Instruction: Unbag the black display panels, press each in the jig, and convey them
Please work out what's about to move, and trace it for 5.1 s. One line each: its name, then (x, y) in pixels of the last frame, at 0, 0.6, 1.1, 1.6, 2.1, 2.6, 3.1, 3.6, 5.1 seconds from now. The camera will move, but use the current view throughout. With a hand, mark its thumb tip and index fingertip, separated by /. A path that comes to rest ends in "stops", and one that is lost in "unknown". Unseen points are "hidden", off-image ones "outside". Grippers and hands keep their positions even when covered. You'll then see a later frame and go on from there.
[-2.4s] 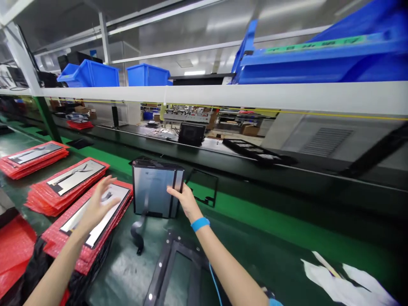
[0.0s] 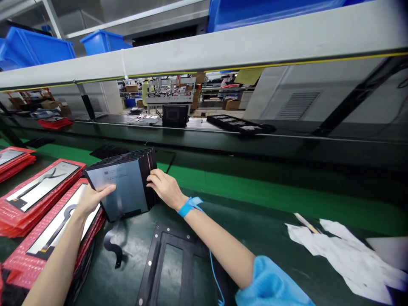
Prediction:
right hand: (148, 181)/(147, 181) (154, 191)/(154, 195) (152, 184)/(152, 188) (152, 180)/(151, 180) (160, 189)/(161, 191) (156, 181)/(155, 184) (157, 178)/(156, 178) (159, 190)/(161, 193) (159, 175)/(158, 178)

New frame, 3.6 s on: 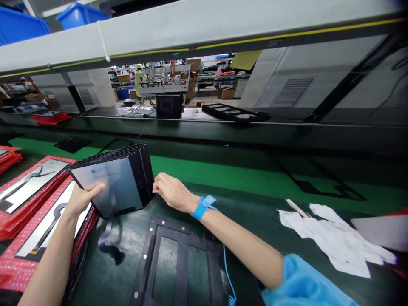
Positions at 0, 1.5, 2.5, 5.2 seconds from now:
stack of black display panels: (113, 180) (113, 181) (113, 183) (132, 188)
thin black plastic frame: (117, 146) (117, 146) (117, 146) outside
left hand: (104, 185)/(101, 182) (104, 185)/(101, 178) (106, 185)/(104, 181) outside
right hand: (152, 184)/(154, 187) (152, 168)/(151, 171) (140, 181)/(139, 182) (125, 176)/(128, 174)

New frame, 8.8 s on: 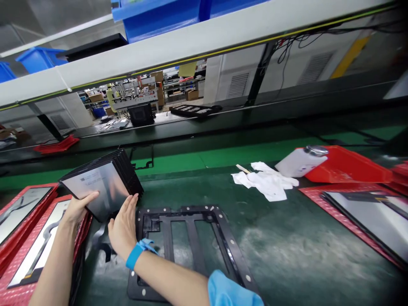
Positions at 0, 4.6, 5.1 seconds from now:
stack of black display panels: (102, 187) (255, 213) (255, 213)
left hand: (97, 191)/(96, 188) (147, 262)/(147, 229) (146, 259)/(147, 227)

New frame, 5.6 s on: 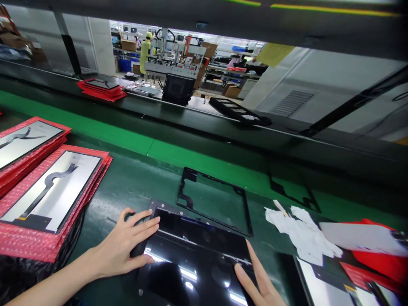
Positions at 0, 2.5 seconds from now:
black display panel: (196, 262) (186, 264)

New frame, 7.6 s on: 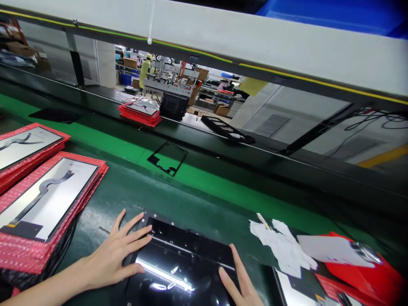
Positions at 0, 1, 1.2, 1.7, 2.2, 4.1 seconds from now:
black display panel: (184, 268) (176, 279) (176, 271) (174, 275) (175, 276) (175, 161)
thin black plastic frame: (168, 158) (168, 158) (168, 158) (168, 158) (168, 158) (215, 239)
left hand: (140, 264)/(154, 235) (143, 259)/(151, 229) (150, 249)/(153, 219) (145, 256)/(150, 222) (133, 275)/(141, 241) (157, 253)/(160, 238)
right hand: (223, 264)/(233, 243) (233, 274)/(225, 253) (240, 277)/(221, 249) (243, 287)/(223, 258) outside/(231, 287) unknown

